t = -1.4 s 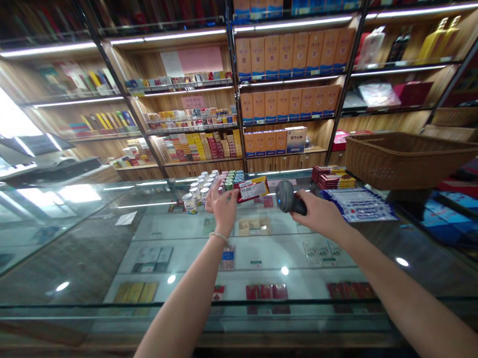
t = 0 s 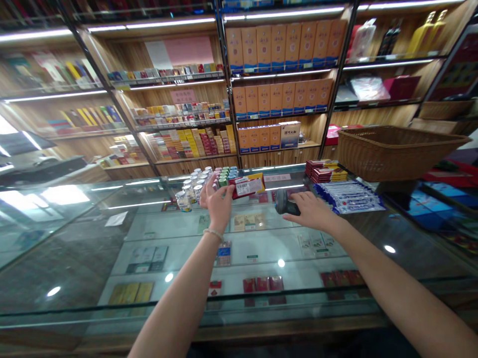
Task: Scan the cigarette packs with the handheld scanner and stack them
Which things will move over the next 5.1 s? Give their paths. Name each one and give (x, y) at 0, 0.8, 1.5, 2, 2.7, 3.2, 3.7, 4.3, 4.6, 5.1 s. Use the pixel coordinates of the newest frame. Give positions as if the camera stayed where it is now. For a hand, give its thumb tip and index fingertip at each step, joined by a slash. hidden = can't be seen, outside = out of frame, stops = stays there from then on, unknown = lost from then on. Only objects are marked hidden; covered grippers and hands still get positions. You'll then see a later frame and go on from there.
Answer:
dark grey handheld barcode scanner: (288, 206) (295, 215) stops
red and yellow flat pack: (246, 185) (261, 188) (265, 189) (264, 192) (261, 189) (260, 190) (226, 208) (193, 228) (189, 230) (190, 231)
left hand: (231, 186)/(233, 191) (241, 187)/(242, 190) (255, 202)/(247, 180) (256, 207)/(247, 187) (253, 201)/(245, 180) (250, 201)/(242, 181) (218, 222)/(210, 199) (185, 240)/(181, 219) stops
right hand: (284, 214)/(290, 200) (278, 188)/(276, 187) (284, 185)/(283, 186) (284, 188)/(281, 187) (279, 199)/(278, 173) (276, 198)/(275, 177) (243, 218)/(244, 196) (208, 236)/(214, 215) (201, 237)/(208, 219) (202, 236)/(211, 220)

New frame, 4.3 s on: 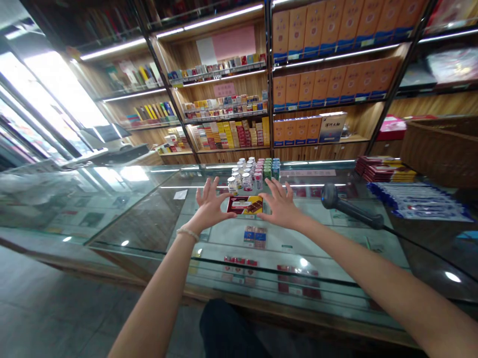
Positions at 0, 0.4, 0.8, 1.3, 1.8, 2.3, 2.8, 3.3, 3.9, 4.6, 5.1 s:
left hand: (235, 215)/(232, 197) (231, 216)/(229, 200) (233, 215)/(230, 200) (231, 212)/(229, 209) (231, 212)/(230, 206) (231, 212)/(230, 205) (233, 211)/(228, 192) (236, 208)/(234, 188) (285, 194)/(283, 173) (320, 189)/(317, 174) (331, 179)/(328, 165)
right hand: (256, 214)/(260, 197) (249, 214)/(253, 200) (249, 214)/(254, 201) (247, 217)/(251, 208) (246, 215)/(251, 204) (246, 215)/(251, 204) (245, 215)/(248, 194) (252, 211)/(253, 189) (300, 198)/(299, 177) (340, 194)/(340, 179) (355, 184)/(354, 170)

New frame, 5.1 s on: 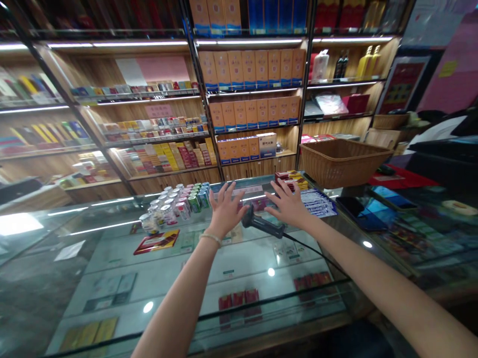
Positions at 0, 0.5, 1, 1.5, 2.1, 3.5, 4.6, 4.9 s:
red and yellow flat pack: (289, 176) (289, 176) (289, 176) (289, 176) (289, 174) (289, 176) (288, 178) (278, 180)
left hand: (247, 205)/(244, 193) (265, 195)/(261, 182) (283, 192)/(278, 177) (288, 189)/(284, 178) (288, 188)/(285, 183) (288, 189)/(278, 178) (281, 188)/(280, 172) (268, 186)/(266, 170)
right hand: (266, 207)/(265, 194) (283, 193)/(283, 181) (298, 186)/(299, 175) (301, 185)/(302, 175) (301, 186)/(302, 180) (305, 186)/(302, 185) (302, 187)/(302, 175) (291, 185)/(291, 172)

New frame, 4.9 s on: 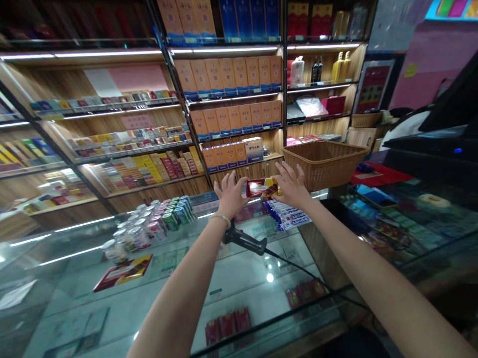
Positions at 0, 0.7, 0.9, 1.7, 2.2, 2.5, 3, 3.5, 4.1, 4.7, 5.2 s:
red and yellow flat pack: (262, 188) (217, 205) (214, 211) (213, 224) (209, 231) (211, 236) (213, 235) (223, 241) (208, 236) (212, 226) (209, 226)
left hand: (249, 197)/(247, 181) (201, 218)/(196, 200) (198, 226)/(192, 206) (197, 239)/(191, 218) (204, 247)/(199, 220) (207, 245)/(204, 226) (209, 242)/(202, 222) (218, 251)/(213, 227) (215, 254)/(204, 222) (206, 246)/(189, 213) (199, 243)/(192, 223)
right hand: (273, 194)/(273, 180) (231, 209)/(227, 192) (227, 216)/(224, 196) (224, 233)/(223, 212) (219, 241)/(218, 218) (217, 247)/(214, 225) (228, 226)/(221, 204) (219, 244)/(215, 223) (219, 242)/(217, 219) (226, 233)/(224, 213) (220, 235)/(219, 208)

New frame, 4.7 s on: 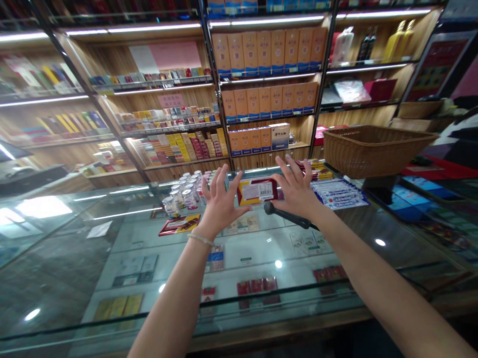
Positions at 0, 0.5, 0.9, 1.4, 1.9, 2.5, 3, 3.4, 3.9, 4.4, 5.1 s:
dark grey handheld barcode scanner: (284, 214) (284, 214) (284, 214) (273, 208) (275, 196) (261, 214) (262, 213) (270, 203) (274, 209) (278, 219) (278, 219)
red and yellow flat pack: (258, 191) (254, 191) (246, 188) (244, 190) (241, 191) (242, 192) (241, 191) (242, 192) (241, 191) (242, 191) (246, 193)
left hand: (252, 208)/(241, 174) (245, 205)/(241, 185) (239, 202)/(233, 183) (237, 203)/(231, 185) (236, 203)/(229, 187) (236, 205)/(229, 187) (236, 205)/(229, 187) (236, 204)/(229, 187) (236, 204)/(229, 187) (236, 204)/(230, 187) (239, 206)/(233, 187)
right hand: (271, 199)/(271, 180) (265, 200)/(266, 175) (266, 218)/(279, 190) (273, 216)/(279, 203) (281, 206)/(280, 195) (272, 226)/(269, 216) (273, 223)/(271, 211) (279, 210)/(280, 197) (279, 215)/(279, 204) (279, 217)/(281, 207) (264, 198)/(263, 173)

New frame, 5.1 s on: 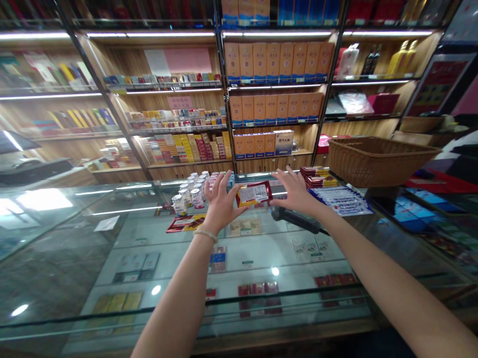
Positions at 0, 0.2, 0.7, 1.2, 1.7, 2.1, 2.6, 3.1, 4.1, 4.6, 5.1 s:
red and yellow flat pack: (254, 195) (256, 196) (261, 197) (260, 199) (262, 200) (264, 202) (268, 209) (265, 194) (254, 190) (215, 200) (187, 215)
left hand: (247, 207)/(242, 188) (250, 208)/(244, 188) (252, 209)/(248, 187) (255, 211)/(252, 187) (257, 209)/(254, 191) (263, 211)/(259, 187) (268, 215)/(268, 190) (260, 209)/(238, 170) (242, 204)/(239, 179) (203, 213)/(198, 189) (174, 227)/(169, 206)
right hand: (272, 201)/(271, 177) (268, 207)/(264, 182) (272, 207)/(271, 188) (268, 209)/(269, 189) (264, 213)/(262, 189) (275, 203)/(272, 179) (269, 210)/(266, 190) (274, 203)/(276, 185) (268, 200)/(271, 180) (230, 211)/(232, 188) (200, 223)/(202, 201)

